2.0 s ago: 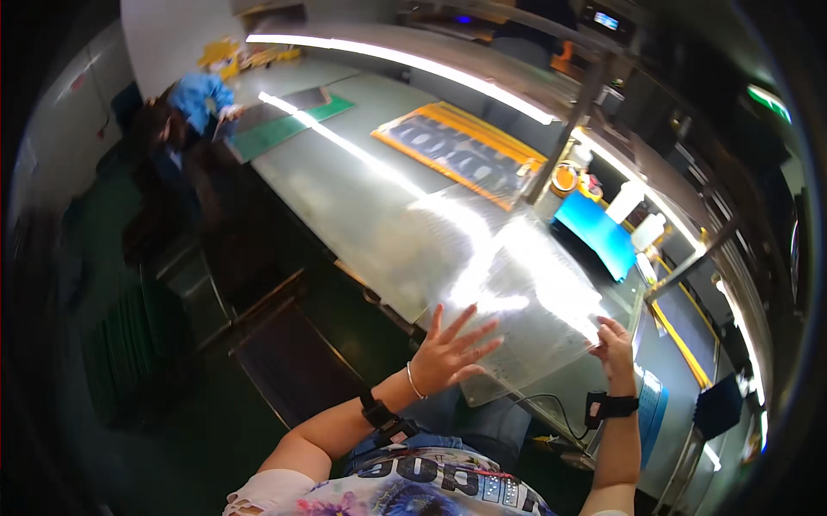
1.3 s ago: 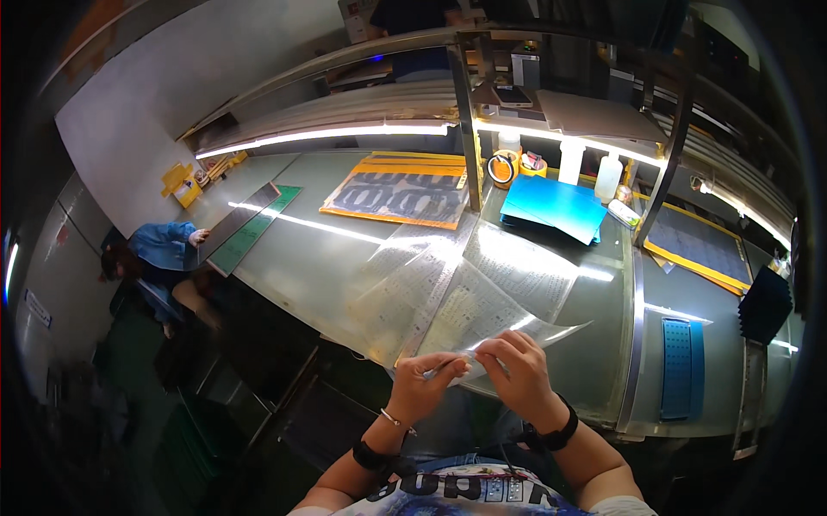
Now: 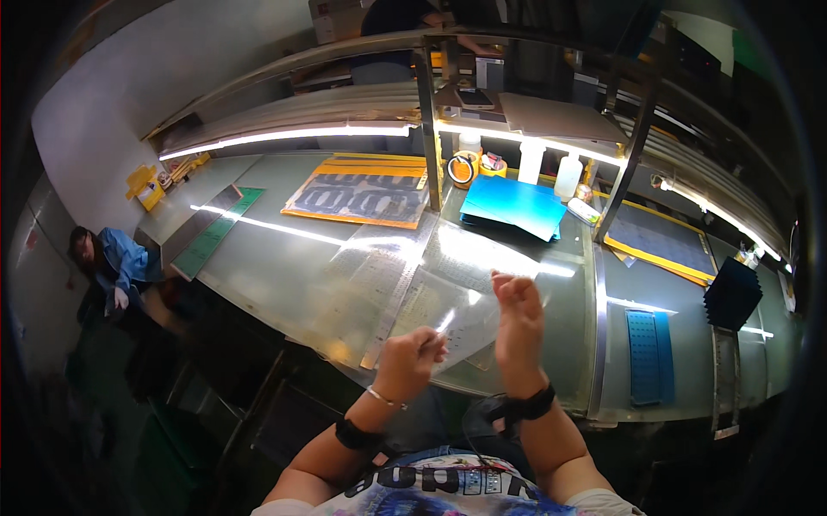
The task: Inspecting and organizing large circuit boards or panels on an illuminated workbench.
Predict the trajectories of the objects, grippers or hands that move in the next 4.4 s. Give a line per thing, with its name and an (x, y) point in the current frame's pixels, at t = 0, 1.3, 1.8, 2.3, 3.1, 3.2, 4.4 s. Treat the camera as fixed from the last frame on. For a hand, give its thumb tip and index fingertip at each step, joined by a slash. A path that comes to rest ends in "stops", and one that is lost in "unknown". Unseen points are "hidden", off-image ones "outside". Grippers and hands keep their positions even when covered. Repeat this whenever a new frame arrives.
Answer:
transparent printed circuit film: (420, 310) (366, 235) (433, 281) (519, 367) (490, 351) (488, 350) (478, 335)
left hand: (440, 341)/(442, 342) (274, 257)/(281, 238) (308, 249)/(309, 225) (465, 309)/(476, 288) (495, 319)/(493, 314) (495, 320)/(493, 315) (490, 314)/(490, 310)
right hand: (501, 290)/(505, 294) (569, 407)/(584, 385) (486, 393)/(482, 390) (525, 322)/(535, 313) (512, 315)/(515, 315) (512, 316)/(516, 315) (510, 290)/(518, 289)

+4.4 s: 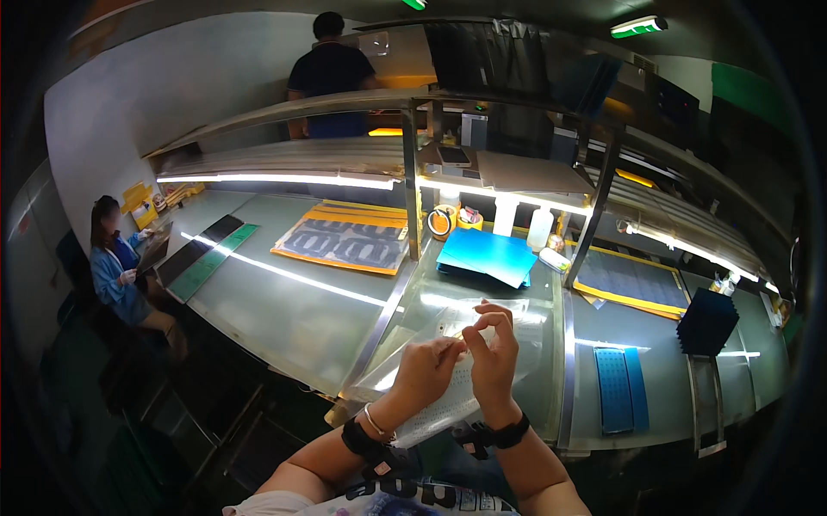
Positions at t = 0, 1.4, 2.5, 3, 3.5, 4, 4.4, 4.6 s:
transparent printed circuit film: (446, 368) (343, 236) (343, 352) (341, 330) stops
transparent printed circuit film: (444, 345) (444, 345) (432, 358) (430, 330) (439, 331) (426, 340) (431, 348) (436, 345)
left hand: (456, 348)/(457, 346) (199, 239)/(206, 214) (288, 379)/(287, 374) (377, 297)/(337, 252) (465, 272)/(461, 273) (443, 271)/(442, 270) (453, 286)/(453, 290) (446, 289)/(446, 295)
right hand: (473, 325)/(480, 325) (630, 441)/(638, 434) (474, 321)/(478, 323) (485, 275)/(480, 272) (477, 269)/(481, 266) (453, 272)/(465, 270) (462, 265)/(470, 266) (507, 247)/(504, 250)

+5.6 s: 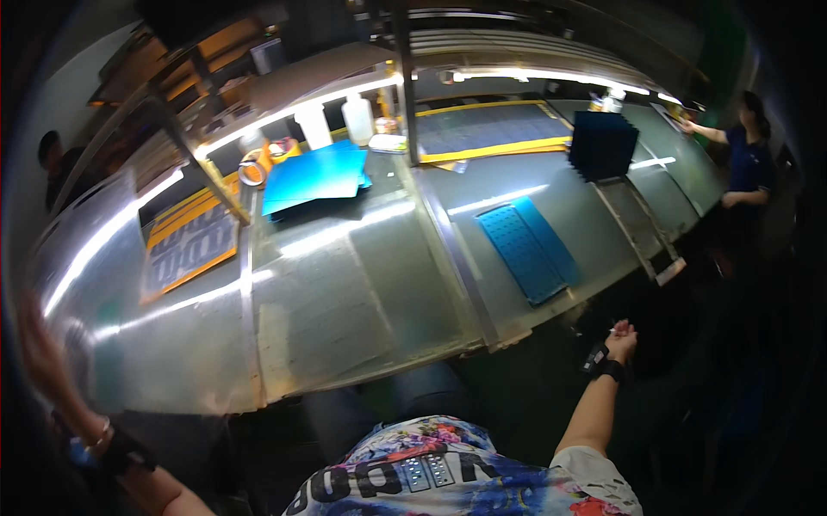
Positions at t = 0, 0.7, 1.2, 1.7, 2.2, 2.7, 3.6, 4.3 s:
transparent printed circuit film: (110, 277) (311, 316) (304, 322) (298, 314) (296, 306) (299, 320) (322, 318) (287, 329)
left hand: (39, 317)/(29, 300) (343, 361)/(340, 344) (362, 369)/(355, 352) (324, 337)/(330, 336) (324, 330)/(319, 329) (318, 327)/(323, 331) (371, 355)/(361, 357) (284, 358)/(280, 353)
right hand: (635, 332)/(631, 322) (397, 383)/(376, 358) (355, 359)/(349, 358) (331, 330)/(332, 325) (330, 323)/(331, 320) (325, 317)/(327, 314) (409, 301)/(408, 301) (416, 220)/(412, 221)

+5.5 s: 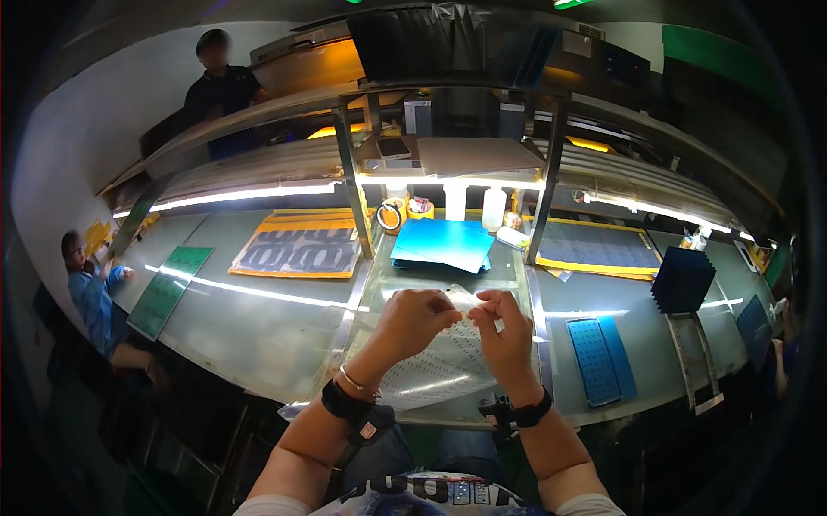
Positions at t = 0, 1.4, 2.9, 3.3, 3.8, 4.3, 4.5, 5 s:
transparent printed circuit film: hidden hidden hidden (313, 363) (403, 378) (455, 337) (448, 334) (424, 370)
transparent printed circuit film: (426, 361) (433, 357) (343, 254) (413, 380) (423, 370) (460, 335) (452, 332) (430, 367)
yellow-edged plastic sleeve: (297, 249) (297, 249) (297, 249) (297, 249) (297, 249) (298, 250) (293, 252) (279, 286)
left hand: (456, 316)/(451, 312) (470, 305)/(466, 309) (164, 242)/(175, 242) (264, 365)/(277, 369) (256, 318)/(249, 320) (358, 277)/(348, 279) (338, 276)/(339, 278) (287, 327)/(282, 339)
right hand: (476, 309)/(480, 304) (483, 292)/(492, 294) (624, 405)/(635, 392) (477, 377)/(463, 378) (515, 385)/(512, 377) (568, 394)/(560, 384) (561, 389)/(554, 379) (549, 407)/(543, 393)

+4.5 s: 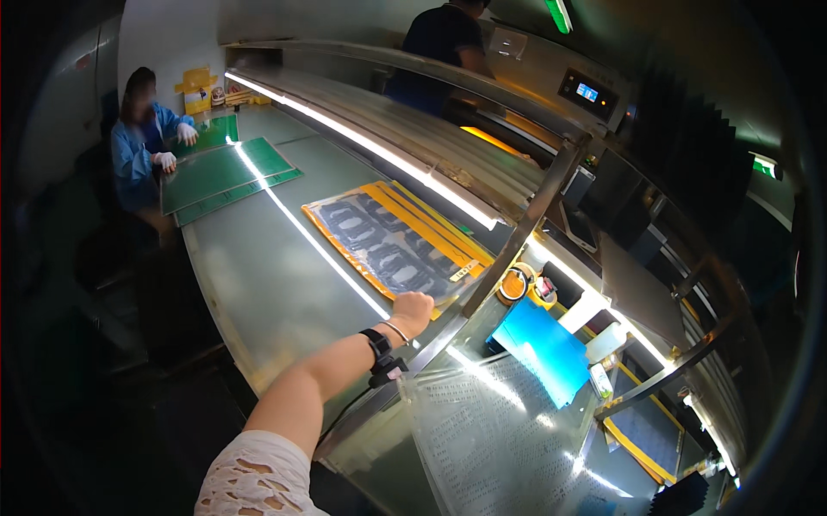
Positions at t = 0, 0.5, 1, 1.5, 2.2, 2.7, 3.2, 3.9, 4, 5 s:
transparent printed circuit film: (485, 439) (435, 453) (382, 468) (418, 465) hidden hidden hidden hidden hidden hidden
transparent printed circuit film: (491, 441) (445, 456) (394, 473) (426, 471) hidden hidden hidden hidden hidden hidden
yellow-edged plastic sleeve: (394, 245) (357, 283) (320, 310) (317, 322) (306, 327) (327, 311) (313, 308) (305, 297) (299, 295) (430, 239)
left hand: (424, 307)/(423, 308) (336, 334)/(321, 340) (284, 378)/(285, 379) (311, 413)/(308, 412) (324, 429)/(324, 426) (268, 420)/(261, 406) (350, 412)/(347, 398) (326, 395)/(323, 379) (312, 382)/(312, 384) (338, 377)/(324, 348)
right hand: outside outside outside outside/(499, 508) (362, 398)/(350, 394) (379, 374)/(383, 365) (381, 381)/(369, 400) (383, 361)/(381, 366) (376, 363)/(378, 370) (496, 290)/(495, 283)

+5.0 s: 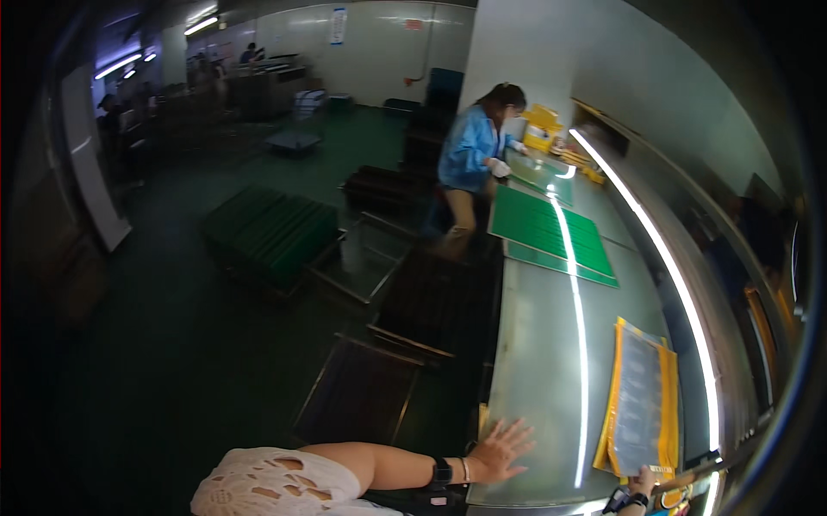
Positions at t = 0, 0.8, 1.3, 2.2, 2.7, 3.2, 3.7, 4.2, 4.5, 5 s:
left hand: (527, 467)/(537, 440) (512, 463)/(521, 438) (511, 462)/(520, 438) unknown
right hand: (642, 473)/(647, 467) (603, 451)/(609, 429) (559, 486)/(568, 467) outside stops

